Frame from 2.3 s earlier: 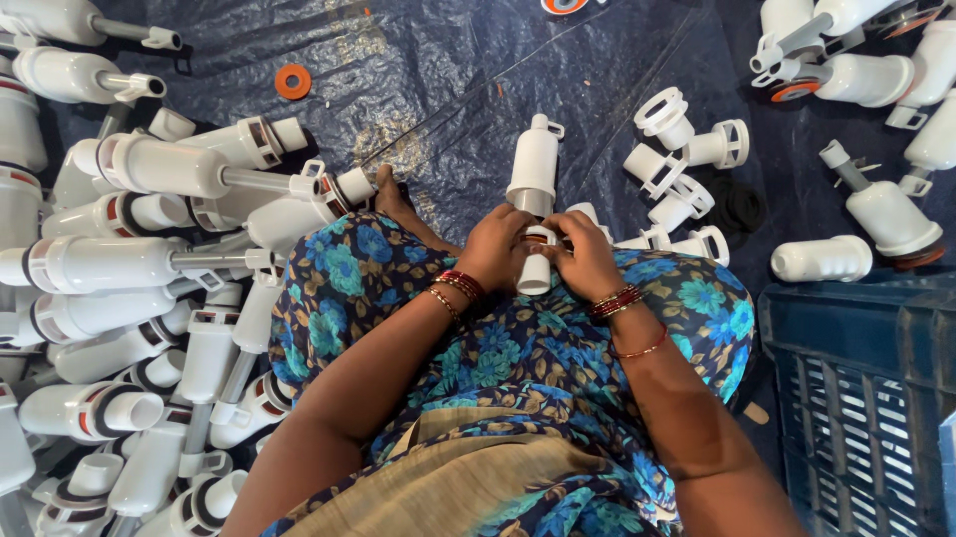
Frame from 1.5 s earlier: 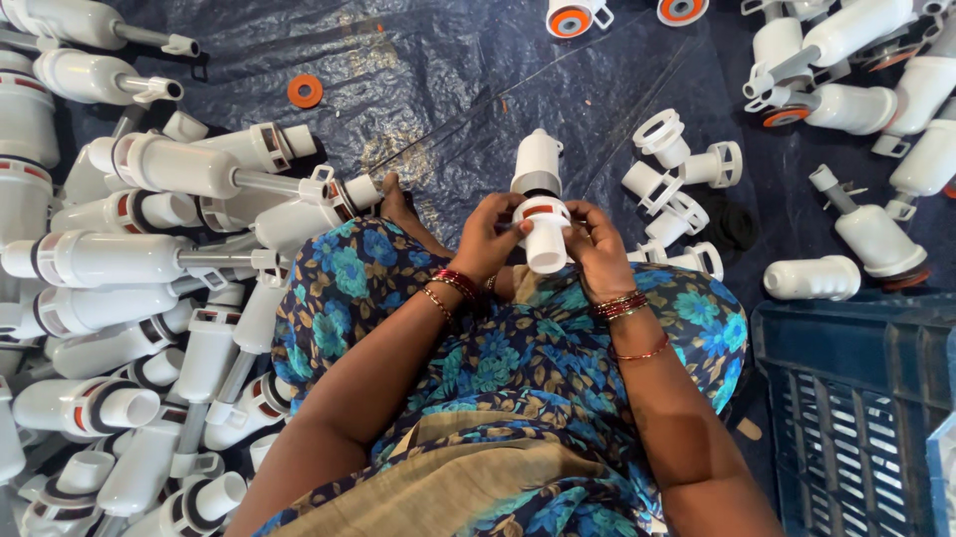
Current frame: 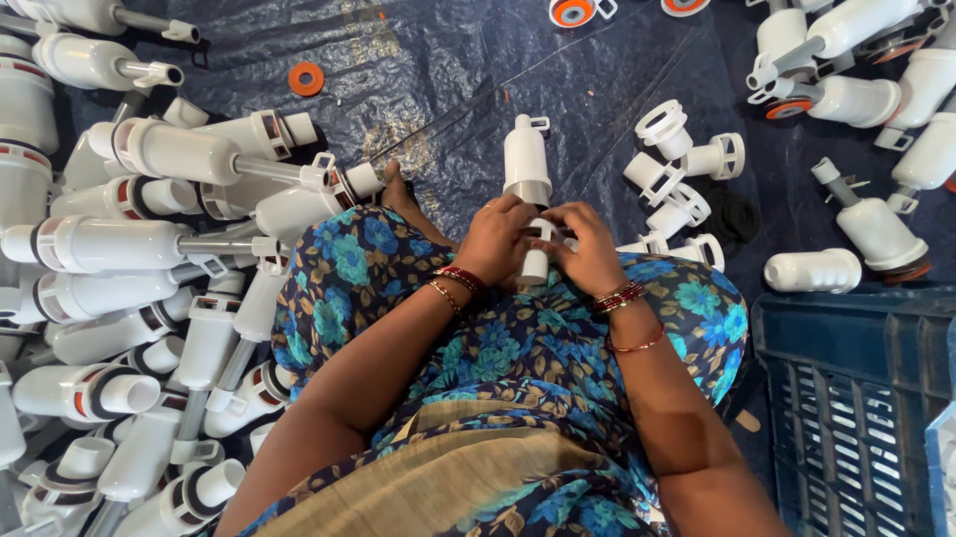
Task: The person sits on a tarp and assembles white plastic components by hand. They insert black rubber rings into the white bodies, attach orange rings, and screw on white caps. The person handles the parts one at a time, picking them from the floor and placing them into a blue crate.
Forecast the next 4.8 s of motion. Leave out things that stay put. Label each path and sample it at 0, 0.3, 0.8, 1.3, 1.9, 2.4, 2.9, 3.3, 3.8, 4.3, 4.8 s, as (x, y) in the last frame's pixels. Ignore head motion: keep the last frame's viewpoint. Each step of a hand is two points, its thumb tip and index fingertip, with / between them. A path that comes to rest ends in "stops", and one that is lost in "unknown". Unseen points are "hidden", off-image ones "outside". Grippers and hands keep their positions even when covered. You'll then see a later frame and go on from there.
white plastic flush valve assembly: (529, 197) (529, 201) (533, 202) (539, 192) (523, 179) (525, 184) (508, 182) (512, 161) (503, 162) (505, 165) (509, 175)
left hand: (530, 238)/(535, 216) (531, 244)/(534, 223) (547, 254)/(531, 203) (550, 266)/(534, 193) (536, 223)/(510, 178) (538, 226)/(514, 180) (476, 177)/(486, 153) (397, 120)/(474, 126) (470, 133)/(488, 131) (479, 136)/(490, 130) (488, 153)/(495, 134)
right hand: (535, 245)/(545, 216) (533, 253)/(544, 224) (551, 238)/(561, 214) (553, 223)/(559, 207) outside outside (554, 191)/(582, 126) (555, 202)/(570, 151) (520, 209)/(542, 147) (520, 212)/(544, 146) (526, 221)/(542, 148)

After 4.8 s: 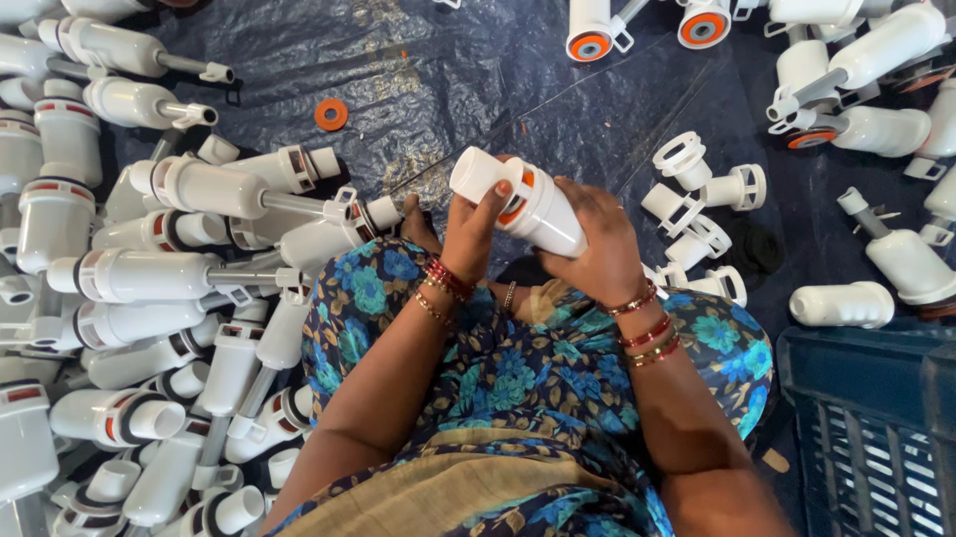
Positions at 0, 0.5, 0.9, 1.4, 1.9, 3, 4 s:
white plastic flush valve assembly: (526, 204) (516, 220) (507, 220) (506, 219) (503, 217) (507, 225) (515, 230)
left hand: (504, 184)/(512, 164) (497, 206)/(509, 167) (482, 193)/(485, 166) (488, 195)/(489, 163) (493, 194)/(484, 168) (518, 207)/(489, 168) (544, 225)/(519, 187)
right hand: (543, 250)/(558, 178) (524, 272)/(539, 194) (516, 273)/(543, 192) (514, 269)/(546, 192) (498, 260)/(537, 190) (497, 263)/(536, 191) (495, 278)/(532, 201)

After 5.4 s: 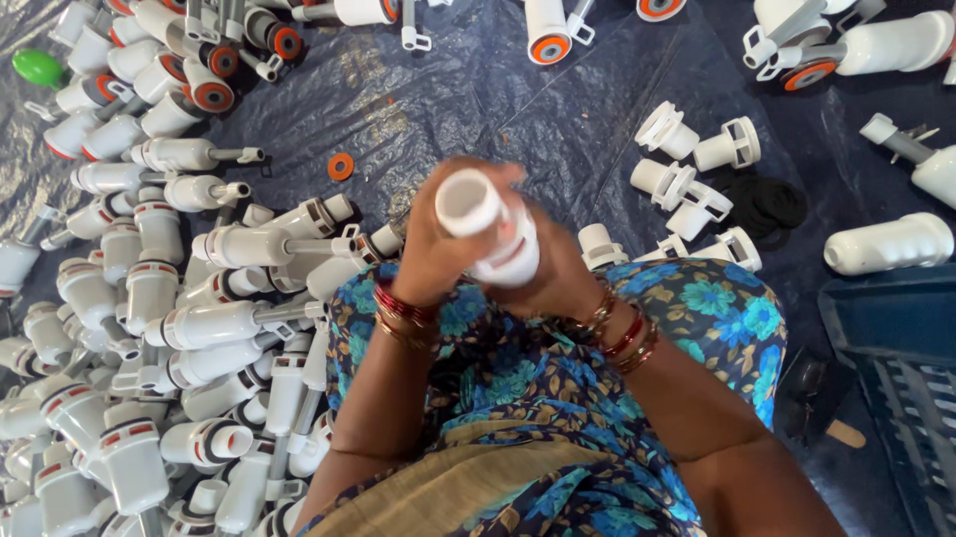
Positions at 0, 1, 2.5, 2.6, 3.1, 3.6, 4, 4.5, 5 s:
white plastic flush valve assembly: (496, 234) (492, 234) (484, 236) (485, 239) (455, 275) (468, 319) (485, 238) (525, 229) (553, 215)
left hand: (506, 235)/(495, 193) (495, 220)/(479, 193) (493, 211)/(466, 192) (495, 213)/(461, 196) (484, 267)/(443, 241) (503, 327)/(475, 289) (514, 231)/(487, 206) (554, 239)/(527, 203) (563, 226)/(554, 184)
right hand: (483, 287)/(496, 203) (480, 275)/(510, 206) (470, 287)/(489, 199) (470, 281)/(488, 202) (447, 311)/(467, 232) (466, 355)/(477, 266) (735, 156)/(764, 145) (800, 203)/(817, 208) (683, 172)/(700, 149)

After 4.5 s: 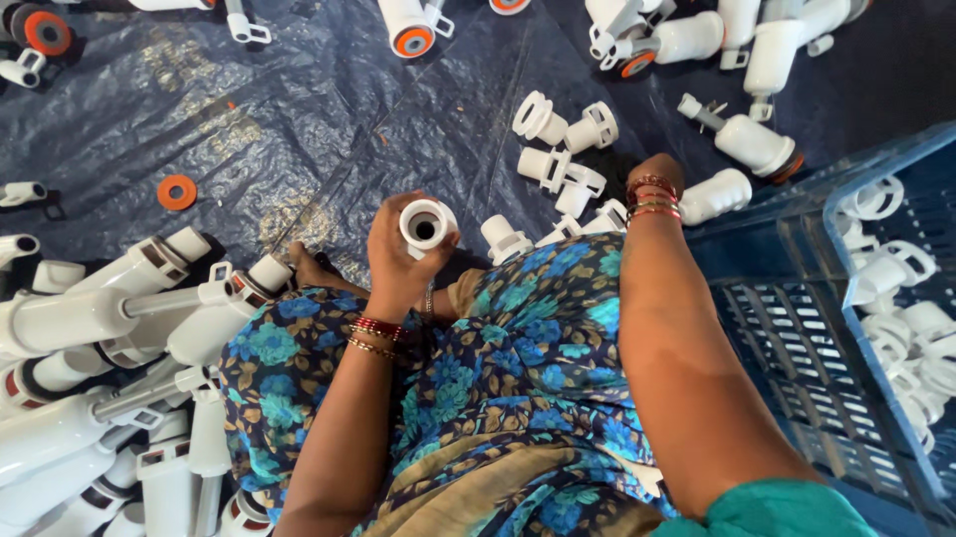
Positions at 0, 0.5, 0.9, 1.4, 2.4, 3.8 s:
white plastic flush valve assembly: (427, 230) (454, 212) (463, 213) (472, 222) (461, 238) (86, 294)
black rubber ring: hidden (553, 174) (471, 219) (480, 220) (462, 246) hidden
left hand: (457, 235)/(424, 203) (468, 221)/(446, 181) (452, 213)/(451, 181) (460, 217)/(460, 175) (429, 219)/(449, 205) (156, 278)/(83, 249)
right hand: (634, 170)/(645, 173) (556, 156)/(567, 134) (486, 191)/(472, 184) (507, 216)/(495, 175) (484, 216)/(467, 208) (511, 146)/(514, 130)

